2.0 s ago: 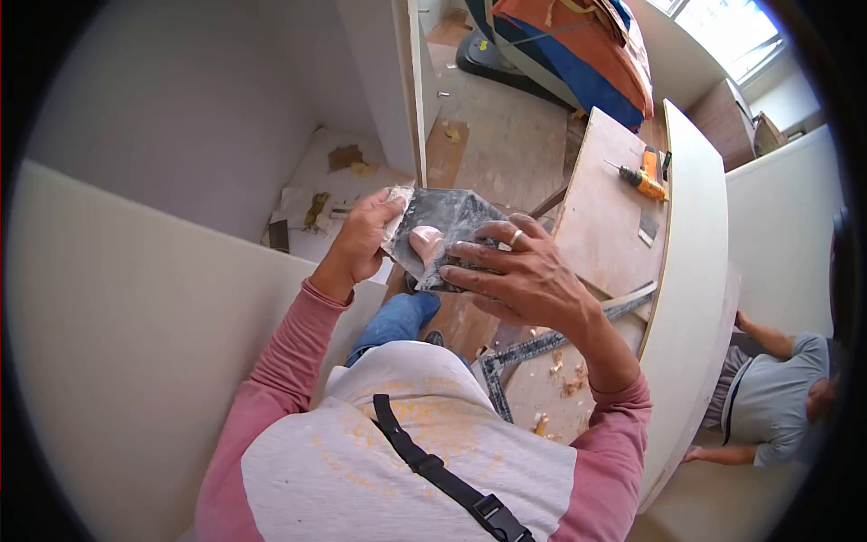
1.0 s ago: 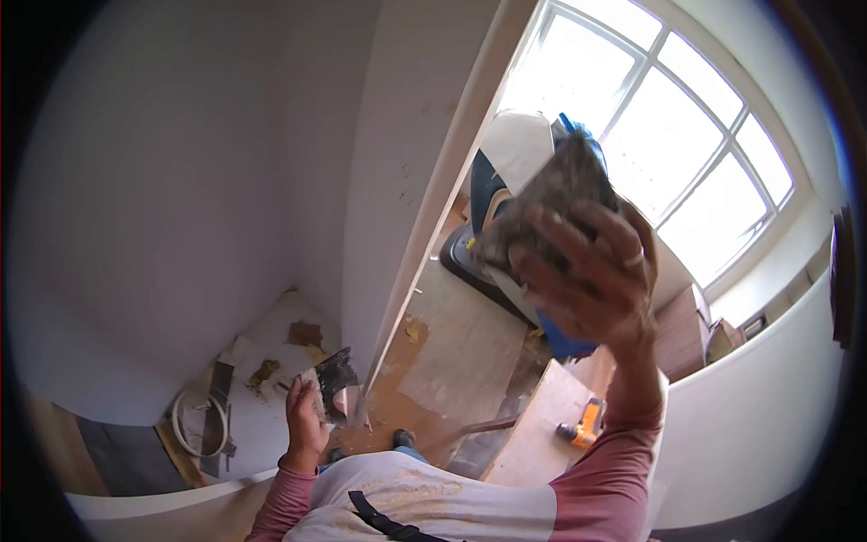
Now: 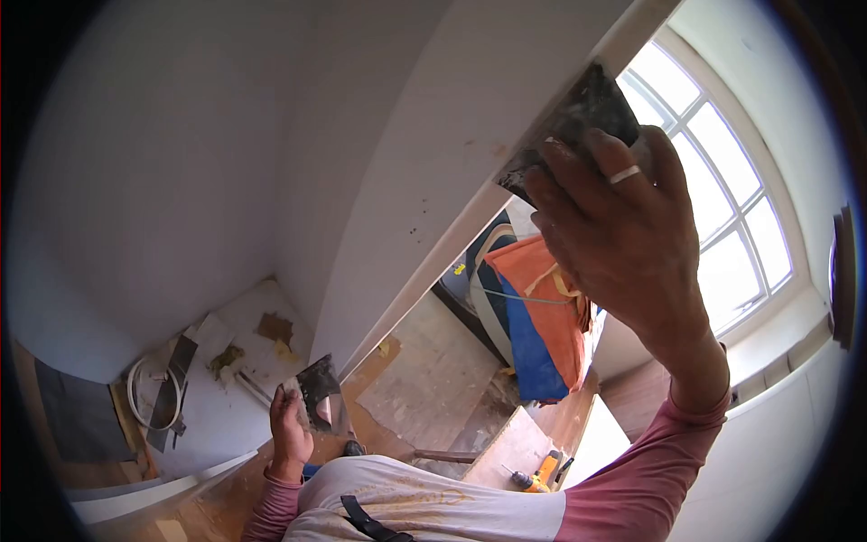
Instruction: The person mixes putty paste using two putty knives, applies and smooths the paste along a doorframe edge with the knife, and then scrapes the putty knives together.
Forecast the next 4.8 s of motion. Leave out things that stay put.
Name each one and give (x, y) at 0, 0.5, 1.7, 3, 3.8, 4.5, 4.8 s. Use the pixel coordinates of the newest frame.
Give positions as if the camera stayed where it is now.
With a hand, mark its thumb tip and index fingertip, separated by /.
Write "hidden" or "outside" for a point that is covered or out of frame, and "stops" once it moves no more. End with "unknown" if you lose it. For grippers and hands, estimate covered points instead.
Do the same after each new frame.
wide dark metal putty knife: (574, 135) (630, 130) (649, 60) outside hidden hidden hidden
left hand: (290, 395)/(293, 381) (289, 391)/(297, 381) (296, 388)/(303, 379) (300, 389)/(308, 377) (305, 385)/(311, 377) (303, 386)/(311, 370) (303, 382)/(316, 371)
right hand: (559, 216)/(547, 177) (603, 216)/(597, 178) (641, 162)/(623, 118) (690, 73)/(658, 21) (711, 11)/outside (726, 12)/outside unknown

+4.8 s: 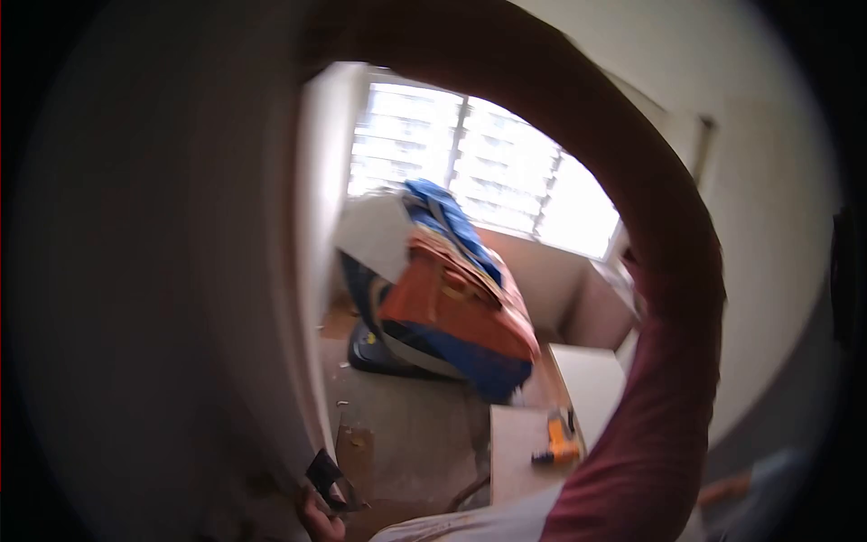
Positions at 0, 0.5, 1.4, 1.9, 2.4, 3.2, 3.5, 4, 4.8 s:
metal putty knife with a lump of pink putty: (329, 480) (327, 478) (328, 473) (330, 477) (337, 471) (334, 472) (327, 469) (321, 448) (361, 455)
wide dark metal putty knife: (356, 6) outside outside (349, 30) (358, 28) (376, 45) (382, 340) (381, 424) (383, 433)
left hand: (305, 489)/(308, 476) (310, 488)/(311, 474) (309, 486)/(307, 474) (308, 485)/(309, 474) (314, 480)/(316, 469) (313, 483)/(314, 471) (319, 484)/(308, 473) (314, 470)/(298, 454) (352, 452)/(337, 450)
right hand: (347, 52)/(336, 39) (395, 1)/(337, 7) outside/(346, 8) (376, 60)/(327, 66) (378, 61)/(334, 73) (396, 70)/(355, 78) (419, 362)/(370, 356) (411, 425)/(374, 428) (410, 444)/(390, 453)

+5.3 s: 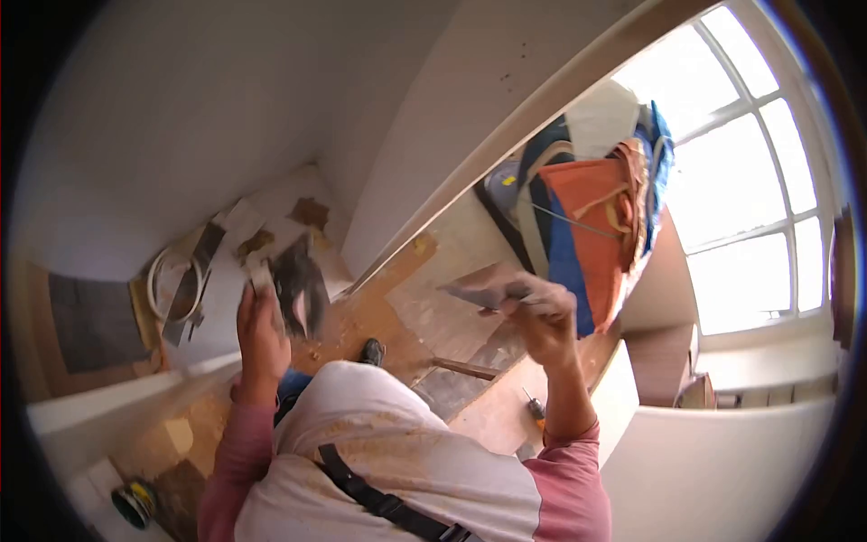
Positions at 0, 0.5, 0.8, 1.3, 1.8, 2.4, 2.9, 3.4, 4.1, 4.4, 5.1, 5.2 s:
metal putty knife with a lump of pink putty: (294, 287) (298, 338) (306, 351) (322, 353) (319, 349) (332, 347) (336, 343) (329, 339) (332, 336) (334, 336) (319, 344) (315, 345)
wide dark metal putty knife: (485, 290) (547, 150) (544, 135) (539, 155) (579, 110) (628, 139) (621, 73) (669, 85) (694, 125) (707, 41) (639, 136) (613, 151)
left hand: (266, 313)/(261, 279) (274, 352)/(273, 323) (280, 365)/(284, 337) (293, 360)/(297, 336) (294, 359)/(297, 334) (310, 360)/(310, 330) (312, 353)/(315, 325) (308, 349)/(309, 321) (309, 341)/(309, 316) (310, 344)/(315, 317) (292, 364)/(296, 330) (292, 366)/(296, 331)
right hand: (503, 313)/(501, 318) (520, 207)/(504, 170) (523, 184)/(504, 149) (522, 216)/(503, 175) (552, 167)/(533, 128) (600, 185)/(585, 144) (601, 124)/(575, 87) (646, 146)/(616, 95) (683, 168)/(665, 113) (754, 122)/(701, 15) (582, 142)/(585, 101) (552, 161)/(565, 134)

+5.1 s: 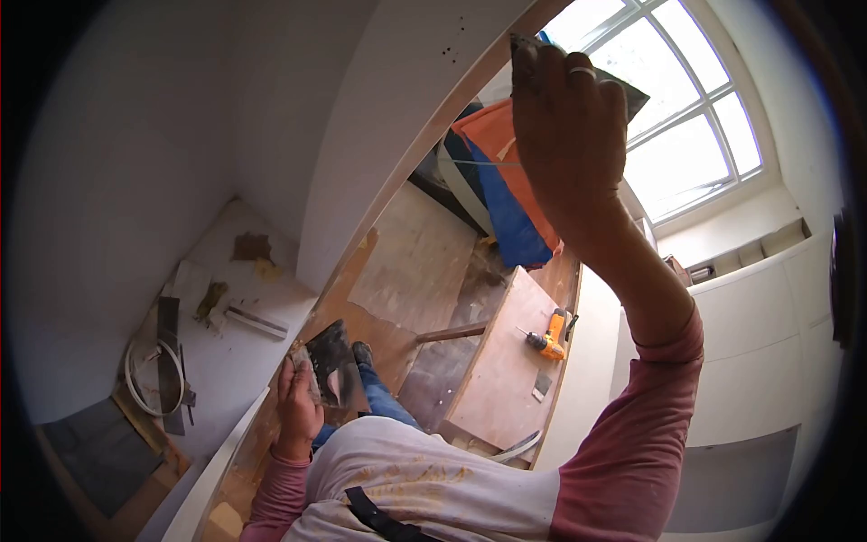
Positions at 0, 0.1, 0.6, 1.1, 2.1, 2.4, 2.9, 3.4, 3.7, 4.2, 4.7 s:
metal putty knife with a lump of pink putty: (329, 363) (326, 367) (332, 360) (336, 296) (318, 287) (298, 309) (297, 321) stops
wide dark metal putty knife: (583, 79) (562, 94) (478, 181) (377, 315) (431, 280) (447, 232) (403, 265) (356, 259) (353, 253) (352, 260) (358, 251)
left hand: (312, 395)/(302, 360) (313, 397)/(302, 361) (313, 391)/(304, 355) (304, 305)/(311, 292) (305, 291)/(302, 276) (285, 308)/(290, 297) (285, 322)/(287, 315) stops
right hand: (534, 93)/(532, 59) (511, 115)/(516, 90) (437, 203)/(440, 178) (396, 339)/(373, 317) (438, 289)/(424, 282) (470, 235)/(454, 219) (420, 279)/(410, 261) (359, 277)/(350, 277) (355, 272)/(345, 268) (351, 284)/(347, 274) (360, 270)/(348, 269)

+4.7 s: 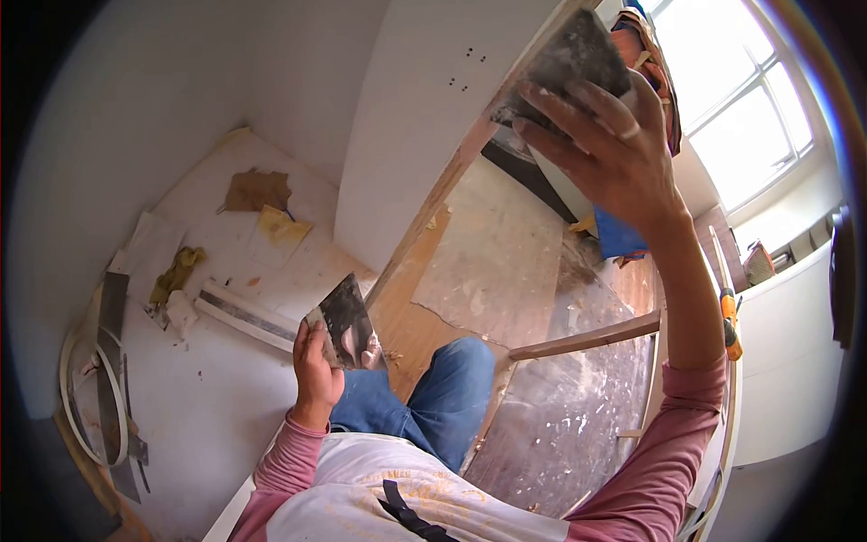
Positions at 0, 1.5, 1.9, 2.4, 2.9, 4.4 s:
metal putty knife with a lump of pink putty: (344, 325) (345, 325) (346, 326) (348, 325) (349, 323) (358, 314)
wide dark metal putty knife: (569, 75) (547, 89) (524, 130) (523, 143) (581, 42) hidden
left hand: (319, 324)/(327, 310) (320, 325)/(327, 312) (320, 325)/(328, 311) (322, 323)/(329, 308) (323, 322)/(331, 309) (327, 312)/(338, 296)
right hand: (556, 145)/(530, 130) (538, 158)/(513, 134) (507, 207)/(492, 179) (512, 219)/(493, 186) (568, 118)/(540, 90) (690, 68)/(662, 13)

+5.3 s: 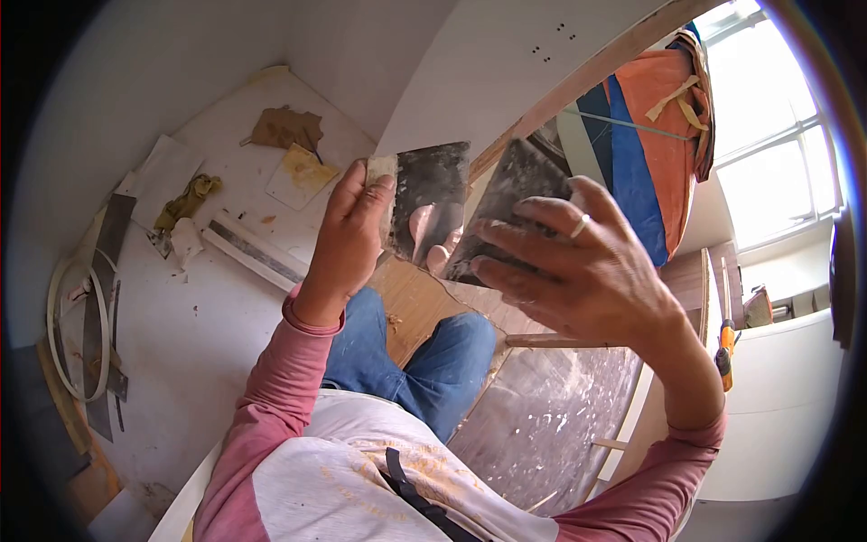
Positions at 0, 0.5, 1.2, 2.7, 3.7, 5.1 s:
metal putty knife with a lump of pink putty: (423, 203) (364, 163) (391, 199) (390, 199) (394, 205) (389, 209)
wide dark metal putty knife: (515, 210) (641, 129) (727, 7) hidden hidden (679, 17)
left hand: (383, 221)/(393, 172) (334, 167)/(338, 143) (353, 188)/(365, 175) (352, 186)/(362, 176) (356, 191)/(368, 183) (361, 209)/(360, 187)
right hand: (512, 295)/(495, 269) (629, 208)/(619, 178) (720, 61)/(703, 18) unknown

